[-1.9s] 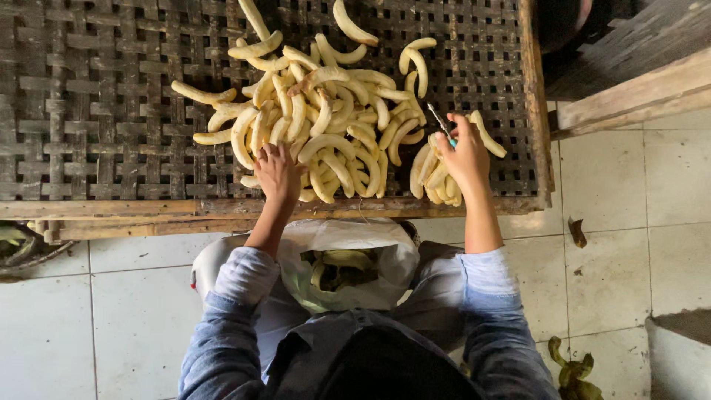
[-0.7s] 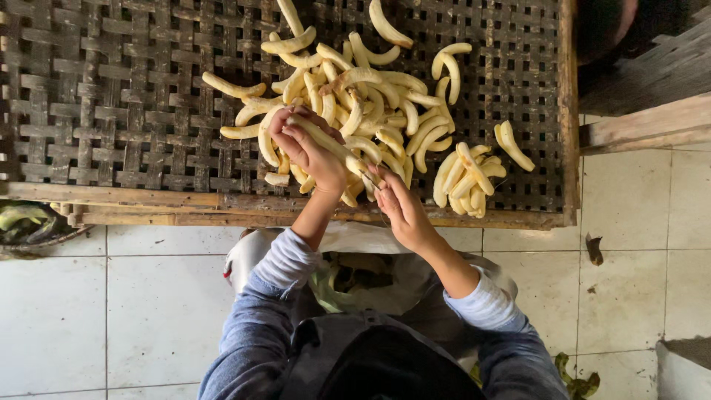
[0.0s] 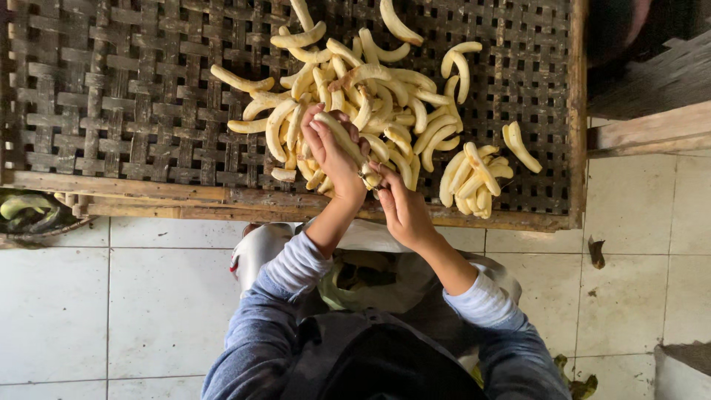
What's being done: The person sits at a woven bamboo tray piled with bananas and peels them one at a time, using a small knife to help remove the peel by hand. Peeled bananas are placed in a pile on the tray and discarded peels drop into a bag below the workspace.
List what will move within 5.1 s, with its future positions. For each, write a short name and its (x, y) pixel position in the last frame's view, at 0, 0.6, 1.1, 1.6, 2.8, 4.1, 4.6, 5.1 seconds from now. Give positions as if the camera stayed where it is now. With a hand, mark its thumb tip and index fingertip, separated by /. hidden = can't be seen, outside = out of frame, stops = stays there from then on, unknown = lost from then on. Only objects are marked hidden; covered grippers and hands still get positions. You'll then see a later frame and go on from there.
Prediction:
small knife with turquoise handle: (379, 181) hidden hidden (445, 147) (510, 126) (407, 183) (401, 179) (436, 158)
peeled banana: (345, 144) (372, 155) (387, 174) (413, 179) hidden hidden hidden hidden
peeled banana: hidden hidden hidden hidden (443, 121) (373, 146) (382, 148) (404, 161)
left hand: (315, 119)/(320, 107) (345, 128)/(356, 115) (376, 148)/(387, 143) (413, 149)/(428, 145) (453, 145)/(462, 127) (337, 120)/(341, 104) (352, 118)/(359, 102) (381, 127)/(396, 119)
right hand: (380, 189)/(377, 163) (387, 180)/(388, 154) (395, 173)/(393, 151) (447, 156)/(457, 137) (513, 135)/(535, 112) (416, 197)/(405, 173) (409, 194)/(411, 168) (415, 178)/(417, 152)

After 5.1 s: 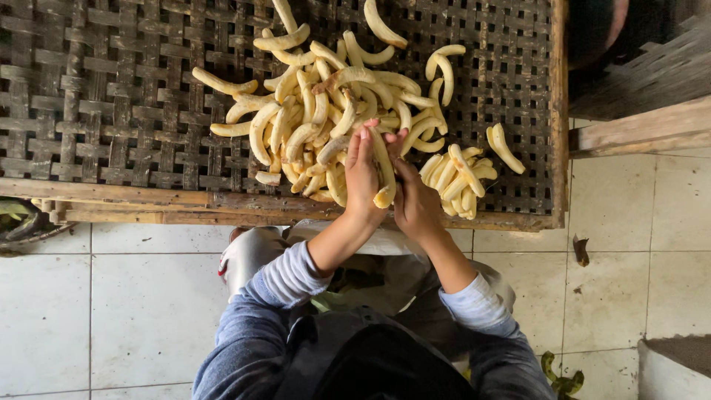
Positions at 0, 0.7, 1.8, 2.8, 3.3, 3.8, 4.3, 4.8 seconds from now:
small knife with turquoise handle: (417, 163) (458, 138) (500, 122) (470, 134) (374, 173) (372, 169) (373, 165) hidden
peeled banana: (384, 167) (416, 171) hidden hidden hidden hidden hidden hidden
peeled banana: (448, 77) (448, 77) (459, 68) (381, 134) (330, 124) (336, 128) (346, 133) (366, 142)
left hand: (361, 133)/(376, 124) (420, 148)/(432, 145) (471, 79)/(469, 61) (371, 121)/(369, 95) (300, 98)/(297, 81) (306, 103)/(307, 86) (320, 105)/(324, 94) (345, 115)/(356, 109)
right hand: (396, 183)/(397, 158) (463, 150)/(472, 132) (496, 130)/(515, 114) (450, 131)/(441, 129) (378, 180)/(369, 154) (376, 179)/(369, 153) (373, 174)/(375, 148) (380, 170)/(379, 141)

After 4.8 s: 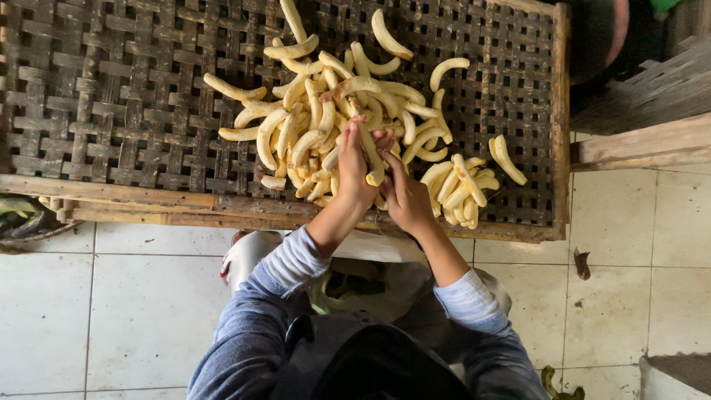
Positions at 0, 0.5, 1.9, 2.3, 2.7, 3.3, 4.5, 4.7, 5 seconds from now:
small knife with turquoise handle: hidden hidden (505, 142) (490, 140) (378, 192) (374, 189) hidden hidden (417, 155)
peeled banana: (371, 151) (384, 171) hidden hidden hidden hidden hidden hidden hidden
peeled banana: hidden hidden hidden (438, 128) (348, 147) (349, 148) (379, 173) (380, 176) (386, 180)
left hand: (352, 124)/(362, 119) (376, 145)/(382, 143) (435, 142)/(446, 127) (421, 140)/(443, 106) (319, 114)/(328, 98) (319, 112)/(333, 105) (360, 136)/(367, 137) (368, 144)/(375, 145) (389, 150)/(407, 142)
right hand: (385, 178)/(385, 150) (393, 176)/(391, 152) (506, 153)/(534, 131) (490, 149)/(502, 127) (384, 202)/(381, 176) (382, 197)/(379, 175) (389, 174)/(387, 150) (392, 173)/(391, 149) (419, 165)/(424, 140)

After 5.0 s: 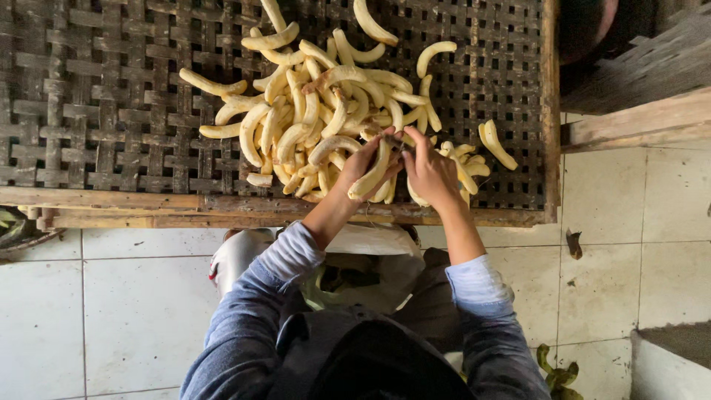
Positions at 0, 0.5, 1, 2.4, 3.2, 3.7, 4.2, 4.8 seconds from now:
small knife with turquoise handle: (404, 144) (497, 133) (494, 135) (362, 176) (372, 169) (403, 160) (431, 151) (484, 130)
peeled banana: (374, 171) (459, 167) hidden hidden hidden hidden hidden hidden
peeled banana: hidden hidden hidden (335, 132) (355, 155) (366, 163) (391, 167) (443, 157)
left hand: (376, 140)/(394, 131) (456, 152)/(459, 136) (432, 144)/(445, 130) (303, 103)/(318, 93) (321, 115)/(342, 113) (358, 128)/(365, 132) (391, 139)/(405, 142) (429, 178)/(442, 160)
right hand: (406, 155)/(411, 129) (498, 142)/(519, 119) (494, 142)/(518, 117) (367, 185)/(364, 160) (373, 174)/(371, 149) (378, 166)/(375, 143) (421, 154)/(430, 129) (481, 140)/(511, 114)

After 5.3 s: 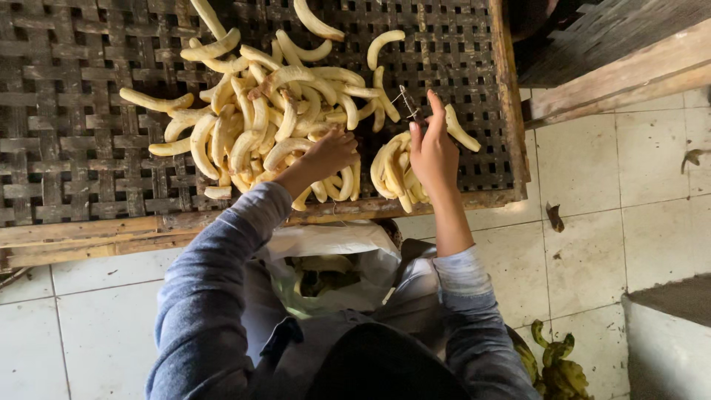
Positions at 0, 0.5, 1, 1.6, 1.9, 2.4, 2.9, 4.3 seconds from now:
small knife with turquoise handle: (416, 117) (409, 118) (404, 116) (348, 153) (298, 184) (288, 186) (301, 173) hidden
peeled banana: hidden hidden hidden (302, 128) (258, 144) (235, 145) (255, 155) (304, 176)
left hand: (340, 168)/(354, 157) (345, 155)/(353, 152) (347, 167)/(356, 150) (286, 110)/(280, 91) (215, 122)/(231, 109) (197, 119)/(215, 107) (226, 124)/(248, 120) (299, 147)/(309, 143)
right hand: (413, 126)/(433, 95) (408, 128)/(427, 96) (403, 127)/(420, 96) (348, 158)/(347, 132) (307, 194)/(299, 164) (296, 194)/(287, 168) (302, 181)/(295, 153) (320, 163)/(316, 137)

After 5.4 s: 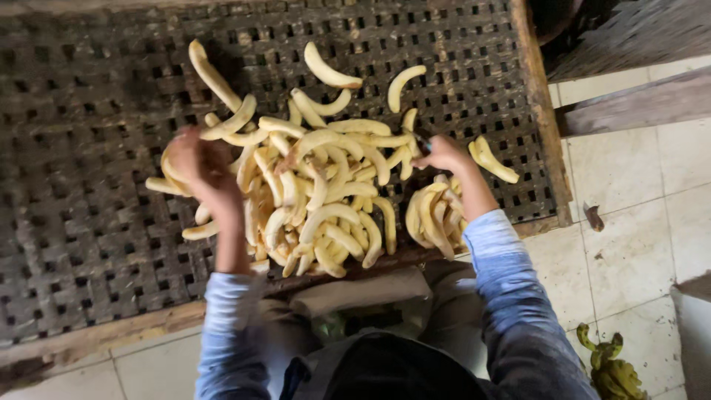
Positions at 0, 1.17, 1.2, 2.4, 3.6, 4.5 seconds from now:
small knife with turquoise handle: (425, 146) (341, 241) (341, 240) hidden (401, 81) (352, 140)
peeled banana: hidden (303, 193) (304, 192) (353, 219) hidden hidden
curved peeled banana: (400, 81) (400, 81) (400, 81) (400, 81) (404, 75) (316, 131)
left hand: (210, 150)/(195, 131) (261, 173)/(267, 160) (262, 173)/(268, 160) (321, 178)/(332, 176) (301, 148)/(277, 131) (287, 139)/(311, 127)
right hand: (410, 168)/(422, 155) (352, 248)/(338, 222) (354, 247)/(338, 221) (367, 217)/(358, 190) (380, 81)/(404, 58) (335, 124)/(320, 131)

